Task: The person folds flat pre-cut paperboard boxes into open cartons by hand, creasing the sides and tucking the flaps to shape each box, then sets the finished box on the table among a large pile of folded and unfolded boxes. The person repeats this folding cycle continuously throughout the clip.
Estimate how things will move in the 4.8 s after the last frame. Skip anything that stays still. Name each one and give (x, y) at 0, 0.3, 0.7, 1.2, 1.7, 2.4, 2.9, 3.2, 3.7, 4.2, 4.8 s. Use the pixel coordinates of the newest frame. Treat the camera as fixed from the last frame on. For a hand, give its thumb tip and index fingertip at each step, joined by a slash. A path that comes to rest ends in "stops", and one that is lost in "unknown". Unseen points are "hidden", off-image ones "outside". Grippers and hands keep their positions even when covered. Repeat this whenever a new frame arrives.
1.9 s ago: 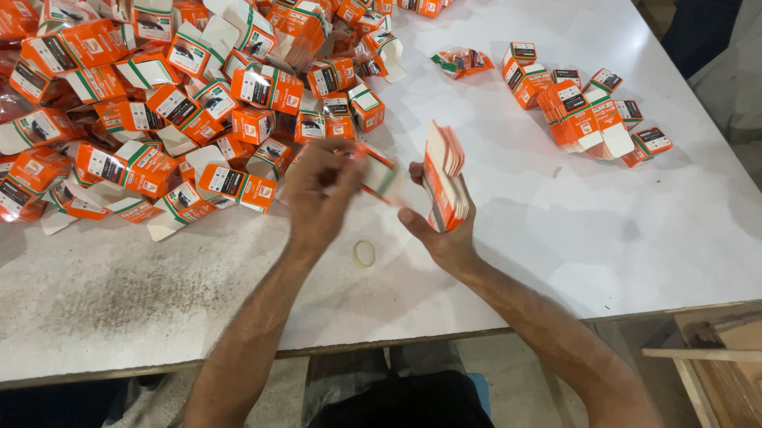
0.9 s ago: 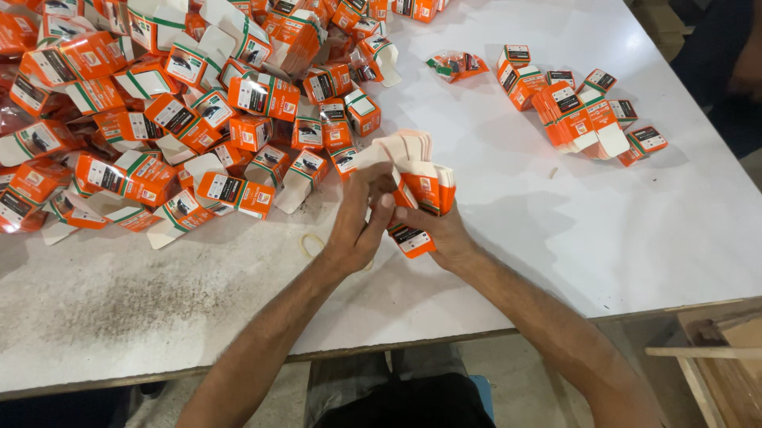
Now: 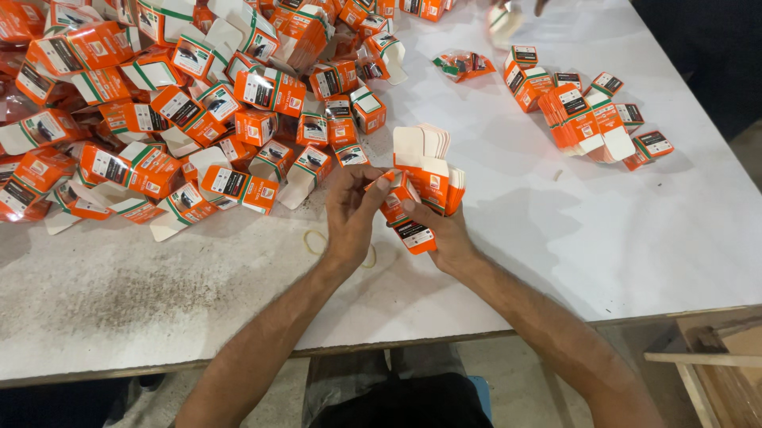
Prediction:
stack of flat orange carton blanks: (433, 176) (441, 171) (438, 173) (420, 187) (442, 175) (436, 173) (448, 179) (419, 189) (433, 178) (429, 192) (441, 175)
orange and white carton: (406, 214) (417, 214) (177, 14) hidden hidden hidden hidden hidden hidden hidden hidden
orange and white carton: hidden hidden hidden (413, 217) (409, 202) (406, 211) (374, 165) hidden hidden hidden hidden
left hand: (385, 185)/(383, 180) (395, 192)/(401, 193) (321, 154)/(287, 121) (386, 196)/(384, 187) (388, 184)/(394, 190) (380, 181)/(380, 177) (355, 161)/(344, 158) (382, 180)/(367, 141) (382, 184)/(378, 163) (378, 176)/(391, 185) (380, 181)/(382, 180)
right hand: (409, 203)/(410, 176) (415, 196)/(420, 172) (407, 198)/(409, 168) (417, 199)/(394, 189) (406, 204)/(413, 173) (410, 201)/(406, 178) (404, 208)/(422, 168) (411, 201)/(392, 188) (417, 199)/(395, 188) (390, 223)/(399, 181) (411, 205)/(408, 176)

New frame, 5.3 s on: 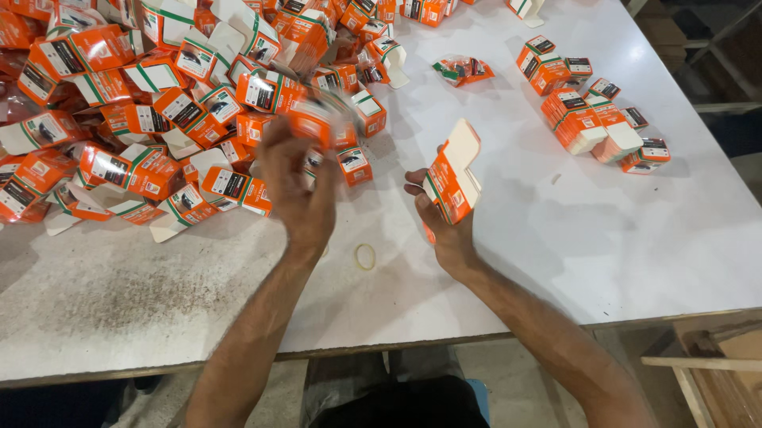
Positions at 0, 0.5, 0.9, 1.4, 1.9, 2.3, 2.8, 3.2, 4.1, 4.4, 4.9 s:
stack of flat orange carton blanks: (451, 178) (418, 208) (427, 187) (425, 206) (435, 180) (436, 190) (425, 206) (424, 191) (434, 180) (442, 178) (413, 193)
orange and white carton: (319, 119) (61, 139) stops
orange and white carton: hidden hidden (405, 218) (400, 209) (407, 217) (409, 202) (142, 36) stops
orange and white carton: hidden hidden hidden hidden hidden hidden hidden (407, 218) (410, 217) (417, 219) (235, 169)
left hand: (330, 161)/(314, 145) (392, 199)/(393, 190) (391, 200)/(396, 166) (387, 192)/(374, 175) (386, 189)/(387, 185) (400, 196)/(390, 198) (397, 207)/(404, 177) (392, 204)/(389, 168) (387, 193)/(385, 185) (390, 197)/(398, 198) (356, 172)/(337, 126)
right hand: (416, 196)/(426, 161) (409, 204)/(389, 201) (409, 208)/(400, 181) (391, 232)/(408, 177) (412, 206)/(406, 176) (398, 216)/(415, 176) (400, 218)/(387, 205) (411, 207)/(397, 184) (411, 206)/(405, 177) (416, 198)/(415, 175) (395, 215)/(388, 190)

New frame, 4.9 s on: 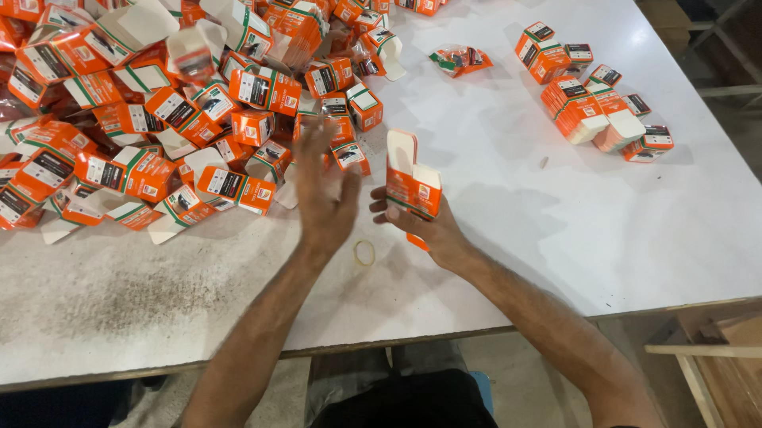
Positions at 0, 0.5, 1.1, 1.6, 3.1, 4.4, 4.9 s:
stack of flat orange carton blanks: (412, 187) (428, 177) (425, 198) (434, 173) (439, 176) (435, 176) (412, 192)
left hand: (354, 167)/(333, 121) (385, 186)/(380, 171) (377, 187)/(365, 163) (381, 181)/(380, 177) (384, 183)/(372, 158) (398, 194)/(402, 193) (383, 180)/(377, 144)
right hand: (394, 209)/(387, 184) (414, 200)/(396, 178) (389, 225)/(402, 174) (410, 201)/(407, 170) (408, 201)/(407, 169) (405, 198)/(406, 179) (403, 200)/(385, 190)

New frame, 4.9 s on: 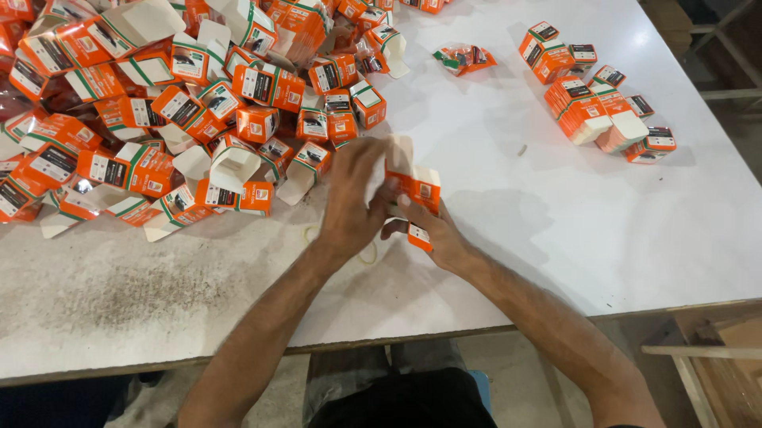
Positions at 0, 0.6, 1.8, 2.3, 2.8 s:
left hand: (384, 179)/(379, 142) (395, 183)/(387, 151) (392, 185)/(397, 172) (395, 190)/(401, 188) (260, 77)/(199, 34)
right hand: (405, 199)/(386, 189) (404, 193)/(394, 172) (412, 198)/(406, 163) (416, 185)/(405, 163) (396, 190)/(438, 140)

